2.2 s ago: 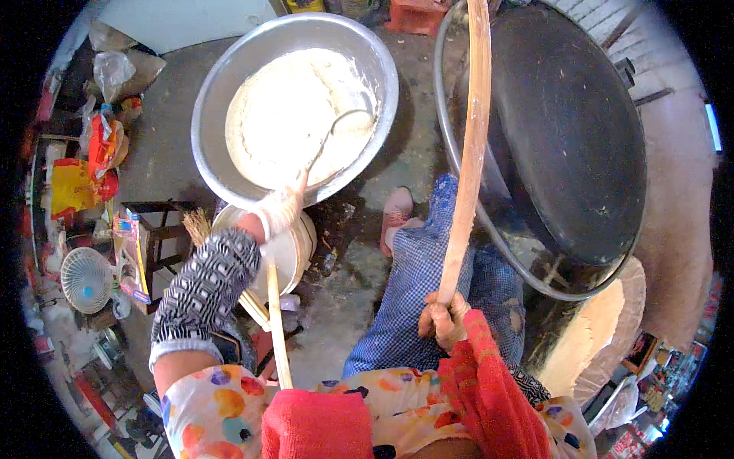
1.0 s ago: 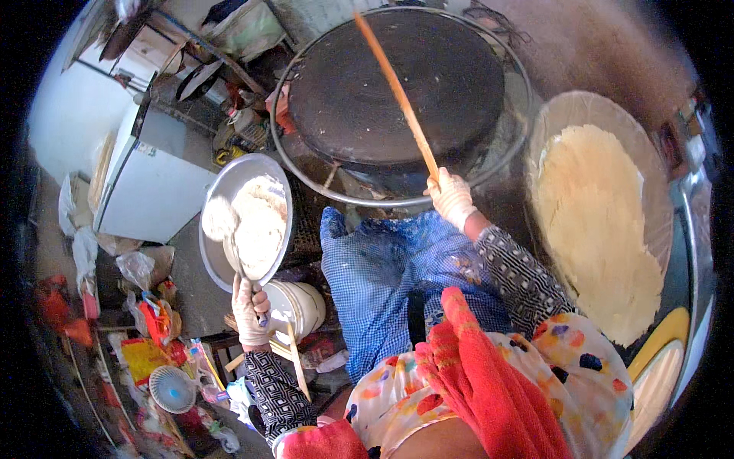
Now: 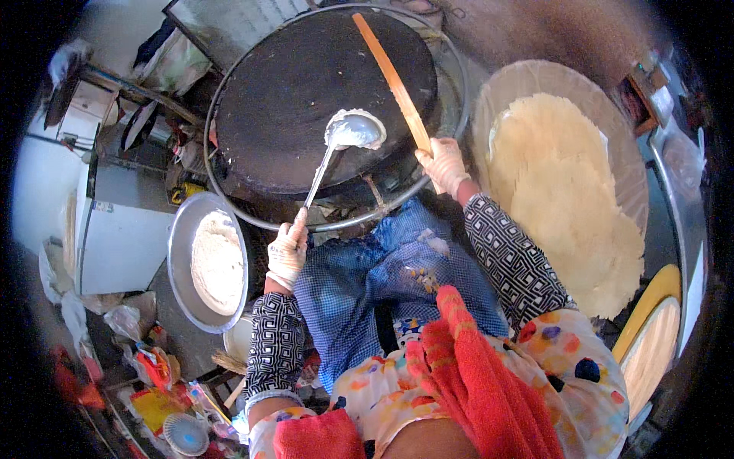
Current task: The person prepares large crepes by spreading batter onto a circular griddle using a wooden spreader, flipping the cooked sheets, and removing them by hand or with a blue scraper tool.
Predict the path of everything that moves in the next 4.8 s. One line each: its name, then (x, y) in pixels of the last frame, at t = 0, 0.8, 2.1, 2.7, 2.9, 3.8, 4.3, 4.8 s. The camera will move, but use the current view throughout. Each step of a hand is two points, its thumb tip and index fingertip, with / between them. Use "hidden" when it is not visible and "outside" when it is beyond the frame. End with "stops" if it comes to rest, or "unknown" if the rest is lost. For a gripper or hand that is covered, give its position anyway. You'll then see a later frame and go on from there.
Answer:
long wooden spreader stick: (396, 87) (356, 149) (316, 146) (335, 132) (306, 154) (323, 155) (343, 119) (349, 125)
metal ladle with blue handle: (320, 174) (254, 307) (261, 338) stops
round black griddle with metal ring: (327, 103) (327, 103) (276, 134) (285, 128) (278, 127) (287, 127) (288, 121) (295, 130)
left hand: (299, 238)/(304, 210) (267, 313)/(264, 315) (331, 251)/(313, 230) (326, 248)/(304, 231) (315, 255)/(293, 241) (289, 264)/(272, 246) (345, 246)/(328, 227) (332, 259)/(313, 238)
right hand: (416, 152)/(427, 150) (414, 182)/(427, 179) (373, 168)/(388, 165) (395, 162)/(399, 159) (380, 167)/(386, 166) (394, 163)/(405, 157) (399, 149)/(410, 150) (399, 154)/(408, 152)

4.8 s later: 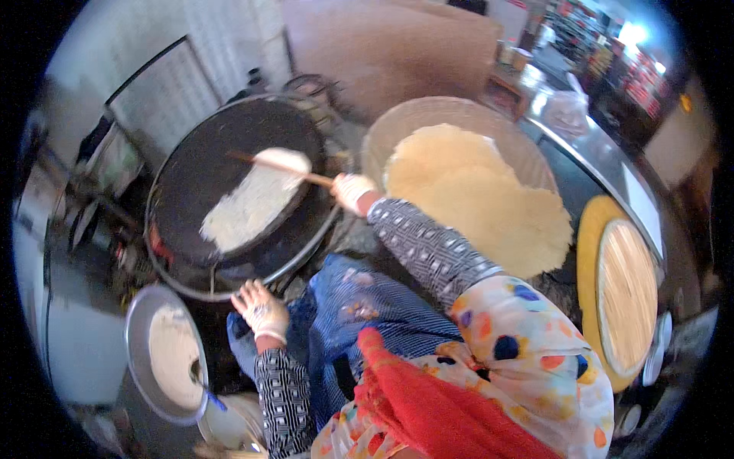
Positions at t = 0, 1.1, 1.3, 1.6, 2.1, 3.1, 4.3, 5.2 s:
long wooden spreader stick: (286, 170) (271, 192) (267, 180) (278, 171) (293, 169) (293, 170) (282, 190) (301, 170)
round black griddle with metal ring: (239, 184) (237, 190) (232, 189) (233, 191) (229, 192) (244, 190) (234, 214) (256, 188)
left hand: (275, 301)/(255, 281) (262, 307)/(246, 289) (285, 302)/(257, 283) (275, 303)/(252, 287) (255, 301)/(236, 291) (270, 300)/(250, 286) (282, 296)/(269, 287) (259, 302)/(241, 294)
right hand: (330, 193)/(339, 193) (326, 205)/(334, 200) (321, 205)/(330, 201) (330, 196)/(340, 193) (341, 191)/(351, 187) (343, 192)/(351, 188) (343, 194)/(352, 188) (355, 193)/(363, 190)

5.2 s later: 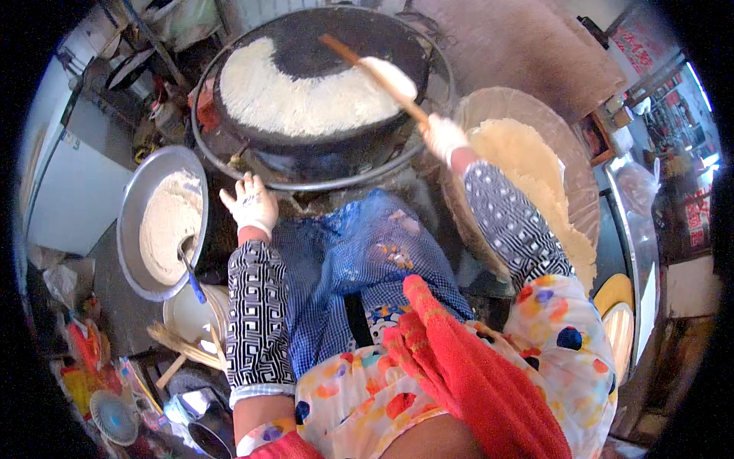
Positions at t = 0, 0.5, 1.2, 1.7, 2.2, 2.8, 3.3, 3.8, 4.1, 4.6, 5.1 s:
long wooden spreader stick: (377, 79) (395, 97) (392, 89) (390, 95) (371, 104) (378, 97) (389, 90) (399, 99) (399, 102) (372, 112) (389, 104)
round black griddle with metal ring: (321, 76) (335, 82) (329, 90) (321, 91) (315, 106) (320, 105) (314, 108) (327, 124) (326, 119) (319, 114) (343, 99)
left hand: (268, 194)/(253, 178) (336, 220)/(319, 195) (309, 223)/(292, 202) (271, 211)/(265, 195) (330, 211)/(319, 190) (297, 207)/(288, 190) (348, 214)/(334, 188) (308, 208)/(301, 190) (296, 210)/(286, 189) (337, 211)/(330, 189) (309, 227)/(292, 205)
right hand: (423, 127)/(431, 130) (429, 142)/(437, 144) (431, 137)/(440, 136) (441, 141)/(449, 140) (436, 136)/(445, 134) (439, 141)/(450, 139) (436, 131)/(446, 131) (431, 133)/(443, 132) (432, 139)/(443, 136) (432, 148)/(442, 148) (420, 147)/(426, 147)

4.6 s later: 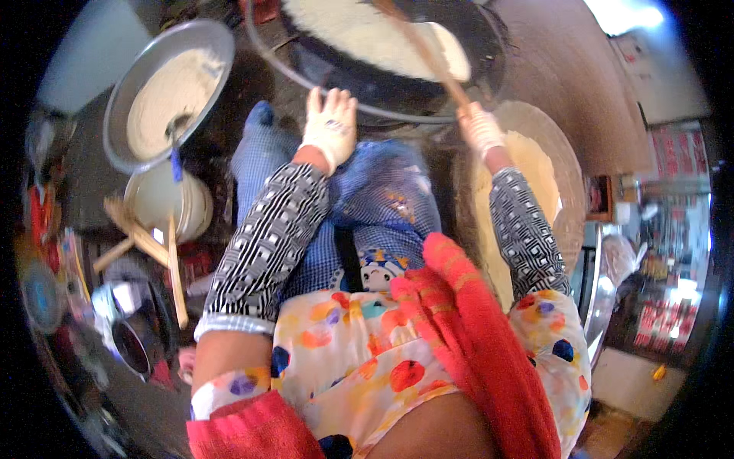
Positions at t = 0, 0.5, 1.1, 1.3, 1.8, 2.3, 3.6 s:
long wooden spreader stick: (425, 54) (446, 55) (441, 51) (438, 61) (414, 51) (463, 41) (465, 75)
round black griddle with metal ring: (381, 25) (406, 28) (402, 25) (390, 21) (348, 18) (395, 18) (406, 36)
left hand: (351, 122)/(354, 98) (313, 127)/(307, 99) (313, 117)/(305, 95) (351, 141)/(344, 111) (326, 131)/(318, 105) (356, 111)/(349, 93) (304, 129)/(291, 103)
right hand: (465, 113)/(473, 119) (454, 105)/(459, 110) (459, 113)/(466, 115) (461, 119)/(467, 125) (458, 101)/(464, 106) (488, 107)/(494, 109) (474, 127)/(474, 133)

